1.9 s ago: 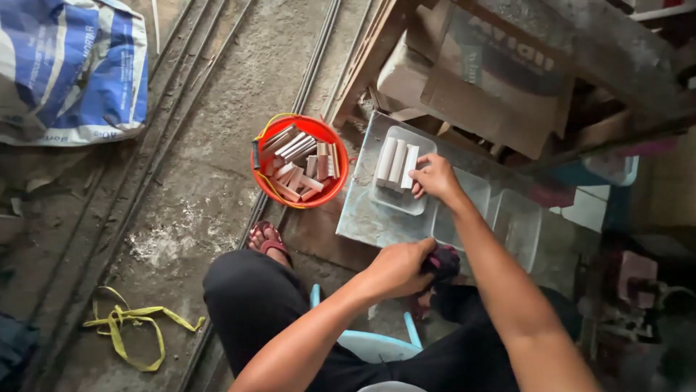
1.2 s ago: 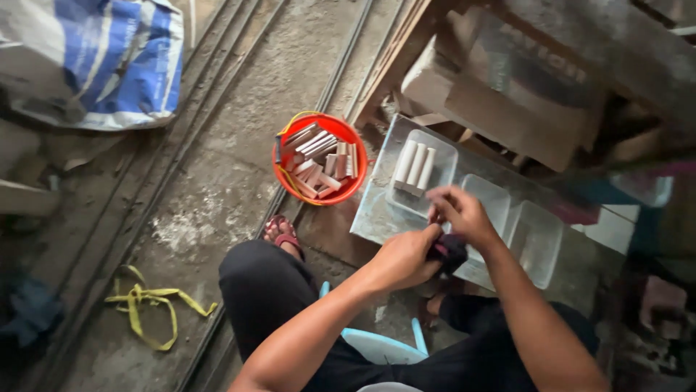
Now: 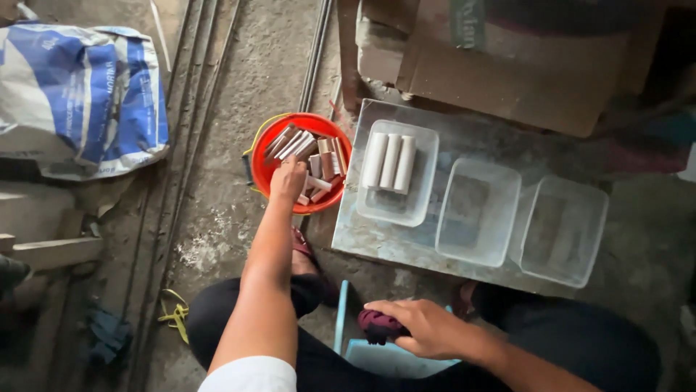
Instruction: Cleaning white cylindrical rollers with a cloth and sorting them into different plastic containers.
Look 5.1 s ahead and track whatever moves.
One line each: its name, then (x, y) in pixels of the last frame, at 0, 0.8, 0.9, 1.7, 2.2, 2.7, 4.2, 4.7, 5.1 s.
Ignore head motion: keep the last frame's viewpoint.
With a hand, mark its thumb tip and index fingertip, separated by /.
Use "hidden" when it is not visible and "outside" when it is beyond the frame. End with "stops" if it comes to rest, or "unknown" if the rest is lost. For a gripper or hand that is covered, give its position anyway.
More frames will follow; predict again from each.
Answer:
black and maroon cloth: (381, 326) (379, 316) (381, 310) (458, 221) (445, 220) (429, 237) (410, 281) (414, 297) (408, 301)
white roller: hidden hidden hidden (427, 236) (419, 245) (409, 251) (422, 227) (432, 167) (418, 157)
left hand: (299, 168)/(298, 170) (279, 170)/(279, 169) (281, 168)/(273, 165) (424, 252)/(427, 228) (407, 258)/(423, 237) (406, 254)/(418, 228) (408, 241)/(419, 235) (432, 258)/(440, 253) (426, 266)/(431, 267)
right hand: (400, 340)/(366, 306) (401, 332)/(369, 298) (399, 325)/(365, 288) (450, 229)/(462, 198) (437, 226)/(442, 201) (420, 243)/(425, 216) (435, 224)/(436, 203) (447, 146)/(453, 134) (421, 136)/(423, 130)

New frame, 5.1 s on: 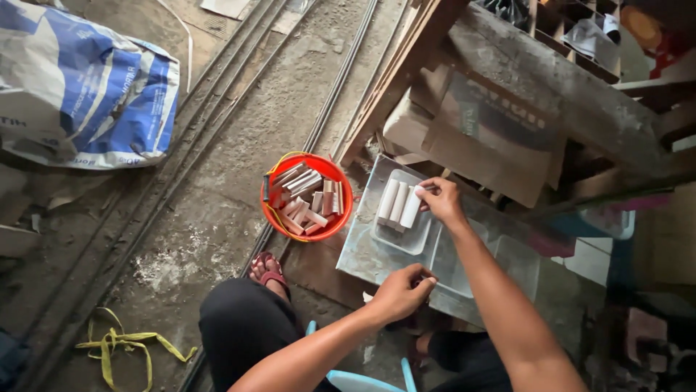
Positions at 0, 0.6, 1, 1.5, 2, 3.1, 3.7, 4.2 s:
black and maroon cloth: (413, 310) (412, 313) (409, 302) (413, 298) (389, 319) (389, 318) (453, 288) (443, 280)
white roller: hidden hidden hidden hidden hidden hidden (384, 213) (426, 224)
white roller: hidden hidden hidden hidden hidden hidden (377, 225) (398, 240)
left hand: (432, 280)/(433, 283) (433, 280)/(434, 283) (417, 258)/(426, 264) (408, 261)/(397, 257) (298, 201)/(293, 200) (301, 203)/(296, 204) (372, 199)/(368, 194) (393, 213)/(388, 195)
right hand: (417, 191)/(418, 187) (410, 194)/(416, 191) (421, 195)/(422, 203) (412, 304)/(408, 274) (411, 334)/(383, 302) (402, 338)/(384, 299) (451, 245)/(441, 251) (432, 241)/(423, 245)

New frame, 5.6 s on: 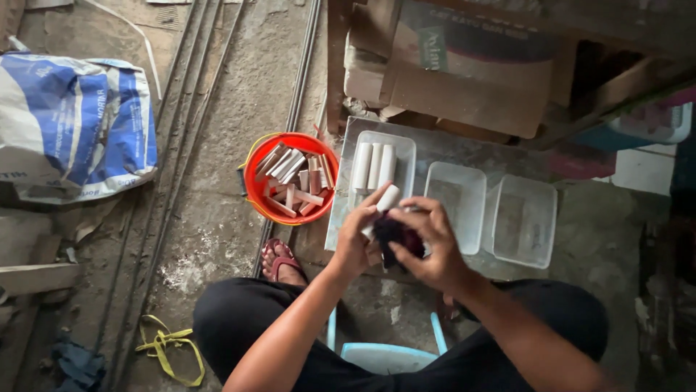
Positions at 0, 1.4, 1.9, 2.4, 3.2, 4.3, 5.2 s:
black and maroon cloth: (396, 237) (391, 239) (403, 224) (397, 229) (440, 219) (408, 263) (446, 249)
white roller: (383, 207) (369, 240) (374, 239) (376, 240) (375, 228) (385, 232) (434, 206)
left hand: (373, 208)/(384, 182) (340, 216)/(395, 205) (344, 216)/(389, 195) (349, 219)/(388, 200) (330, 207)/(386, 195) (347, 207)/(390, 200) (417, 242)/(430, 235)
right hand: (393, 246)/(396, 212) (395, 236)/(391, 217) (400, 225)/(399, 206) (398, 231)/(395, 212) (447, 201)/(449, 186) (411, 248)/(396, 235) (433, 208)/(440, 209)

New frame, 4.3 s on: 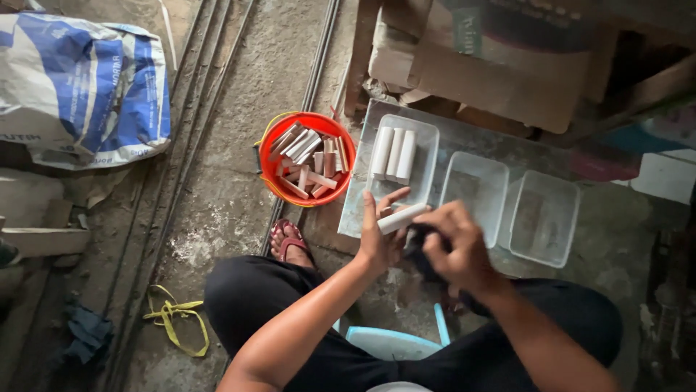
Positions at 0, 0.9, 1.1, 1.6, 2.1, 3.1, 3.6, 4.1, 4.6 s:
black and maroon cloth: (426, 250) (464, 240) (448, 242) (452, 263) (445, 267) (442, 248) (446, 205) (498, 188) (453, 202)
white roller: (402, 218) (454, 195) (439, 200) (427, 164) (389, 150) stops
white roller: hidden hidden hidden hidden hidden hidden hidden (360, 197) (380, 192)
left hand: (366, 190)/(409, 186) (434, 230)/(447, 224) (460, 257)/(451, 238) (446, 274)/(440, 257) (434, 275)/(431, 261) (436, 258)/(430, 239) (418, 193)/(432, 208) (348, 164)/(375, 160) (388, 182)/(393, 163)
right hand: (430, 236)/(416, 221) (453, 196)/(461, 199) (438, 201)/(444, 204) (430, 166)/(441, 139) (389, 150)/(401, 131) (428, 170)/(421, 164) (444, 212)/(441, 172) (488, 182)/(504, 148) (456, 197)/(457, 161)

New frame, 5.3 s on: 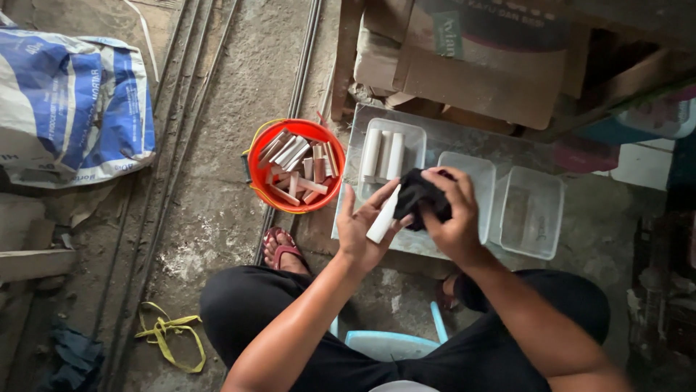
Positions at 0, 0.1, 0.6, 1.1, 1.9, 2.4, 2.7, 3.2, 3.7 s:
black and maroon cloth: (420, 198) (426, 197) (382, 231) (379, 224) (409, 195) (423, 240) (408, 243) (425, 228) (441, 253)
white roller: (384, 215) (386, 215) (389, 202) (392, 200) (382, 219) (380, 208) (393, 214) (420, 194) (401, 154)
left hand: (345, 184)/(400, 180) (343, 185)/(402, 180) (327, 189)/(387, 171) (326, 191)/(388, 172) (329, 191)/(389, 180) (319, 184)/(382, 166) (357, 189)/(397, 178) (435, 238)/(426, 224) (432, 264)/(432, 237)
right hand: (422, 198)/(425, 173) (426, 196)/(430, 173) (370, 245)/(360, 232) (381, 239)/(373, 223) (407, 204)/(396, 192) (405, 208)/(406, 205) (396, 209)/(393, 208) (417, 195)/(419, 195) (401, 151)/(409, 138)

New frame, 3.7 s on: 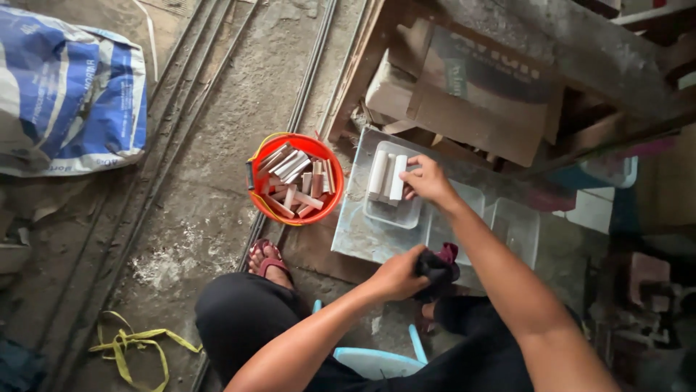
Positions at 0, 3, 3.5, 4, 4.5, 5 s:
black and maroon cloth: (437, 270) (389, 167) (282, 146) (358, 200) (379, 285) (379, 286)
left hand: (429, 280)/(428, 255) (386, 166)/(381, 171) (273, 149)/(280, 146) (346, 210)/(355, 185) (287, 172)/(281, 167) (280, 182)/(279, 182)

